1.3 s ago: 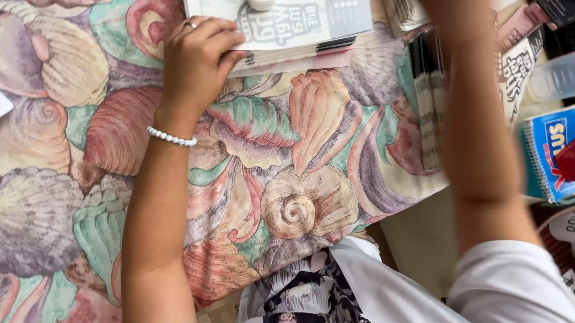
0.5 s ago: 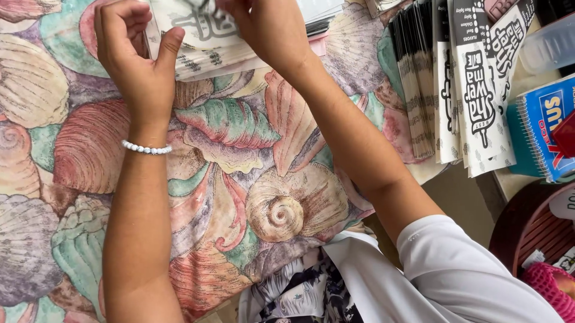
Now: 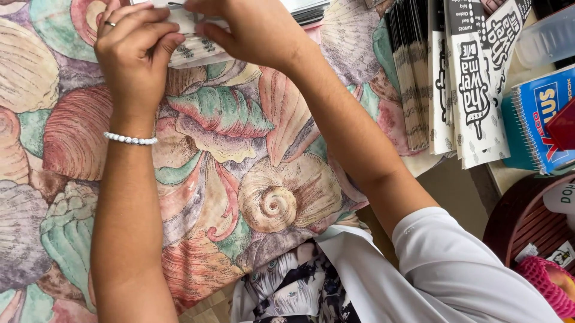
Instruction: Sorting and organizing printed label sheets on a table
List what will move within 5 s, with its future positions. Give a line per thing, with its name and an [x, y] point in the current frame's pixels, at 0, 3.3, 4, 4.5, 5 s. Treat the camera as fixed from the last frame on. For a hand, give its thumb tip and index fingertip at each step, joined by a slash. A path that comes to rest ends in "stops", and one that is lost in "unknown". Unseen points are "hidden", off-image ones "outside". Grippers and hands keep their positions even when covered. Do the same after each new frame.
black-and-white printed shawarma label sheet: [184, 14] hidden [220, 107] [210, 109] [206, 132]
left hand: [186, 28]/[178, 27] [168, 1]/outside [169, 131]/[186, 142] [96, 179]/[79, 123] [158, 158]/[153, 144]

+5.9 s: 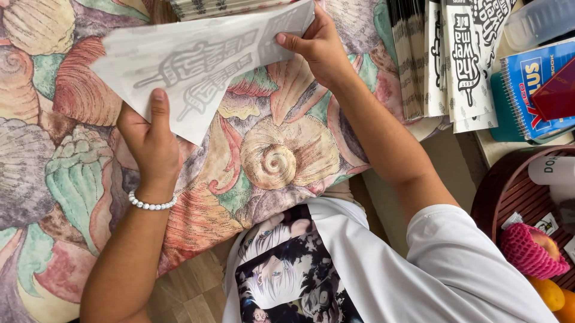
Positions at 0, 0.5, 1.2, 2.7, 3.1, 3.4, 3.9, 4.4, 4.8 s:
black-and-white printed shawarma label sheet: [202, 65] [204, 63] [202, 60] [215, 50] [198, 52] [208, 91] [237, 128] stops
left hand: [161, 90]/[151, 72] [153, 87]/[148, 74] [160, 84]/[156, 76] [165, 89]/[165, 74] [164, 90]/[170, 79] [188, 136]/[199, 129] [168, 104]/[167, 92] [157, 98]/[164, 97] [168, 99]/[155, 108]
right hand: [277, 41]/[285, 11] [278, 35]/outside [279, 44]/[286, 4] [286, 27]/[294, 3] [215, 0]/[240, 15] [212, 18]/[219, 30] [206, 83]/[201, 86] [219, 80]/[209, 84] [217, 87]/[194, 88]

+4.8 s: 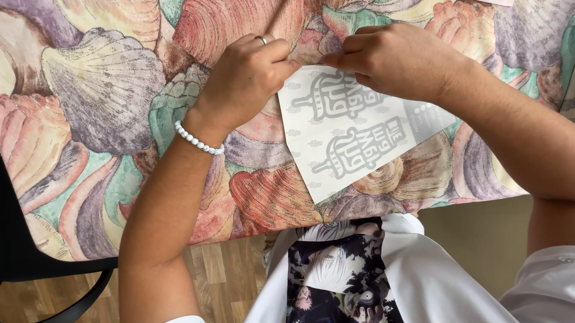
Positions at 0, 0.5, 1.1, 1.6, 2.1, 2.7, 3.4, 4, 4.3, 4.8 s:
black-and-white printed shawarma label sheet: [355, 124] [355, 125] [361, 126] [369, 122] [364, 121] [367, 125] [359, 124] stops
left hand: [297, 66]/[281, 73] [300, 67]/[285, 77] [297, 88]/[313, 65] [305, 95]/[316, 67] [297, 96]/[337, 63] [319, 90]/[351, 66] [318, 84]/[331, 65] [299, 89]/[326, 66] [299, 90]/[314, 72] [323, 83]/[330, 65]
right hand: [352, 68]/[325, 60] [357, 64]/[320, 67] [358, 61]/[317, 65] [439, 50]/[401, 51] [428, 63]/[381, 57] [428, 65]/[391, 62] [361, 75]/[352, 68] [364, 77]/[357, 74] [370, 79]/[366, 84] [353, 84]/[349, 79]

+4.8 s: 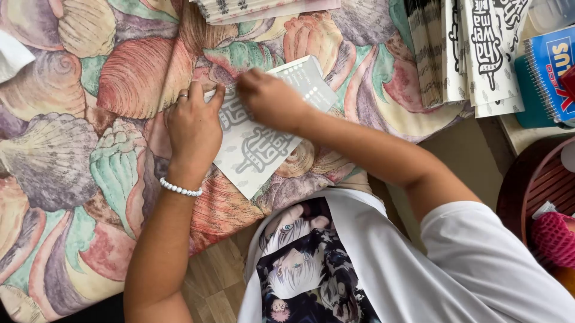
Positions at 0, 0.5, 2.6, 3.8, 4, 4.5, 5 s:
black-and-white printed shawarma label sheet: [259, 126] [264, 126] [264, 90] [274, 104] [271, 105] [272, 105] [276, 103]
left hand: [215, 101]/[220, 88] [256, 95]/[230, 83] [200, 101]/[198, 92] [226, 138]/[226, 147] [226, 139]/[224, 149] [223, 138]/[225, 146] [228, 141]/[236, 141]
right hand: [242, 95]/[241, 94] [295, 68]/[293, 70] [251, 58]/[255, 44] [251, 135]/[248, 133] [251, 134]/[247, 132] [283, 121]/[272, 122] [295, 116]/[291, 117]

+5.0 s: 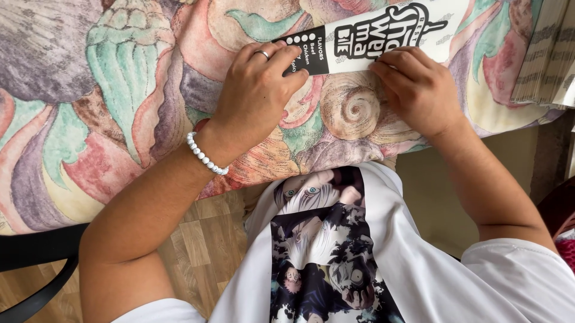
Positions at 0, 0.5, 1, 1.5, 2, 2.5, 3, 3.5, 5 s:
left hand: [289, 73]/[298, 77] [295, 77]/[301, 78] [301, 71]/[303, 73] [292, 75]/[305, 76] [297, 79]/[306, 73] [301, 76]/[306, 71] [307, 83]/[340, 59] [305, 78]/[309, 73] [331, 44]/[315, 24]
right hand: [381, 65]/[374, 65] [400, 63]/[390, 62] [412, 64]/[408, 58] [425, 65]/[418, 58] [354, 56]/[348, 38] [386, 17]/[370, 18] [392, 67]/[386, 66] [441, 61]/[428, 54] [392, 12]/outside

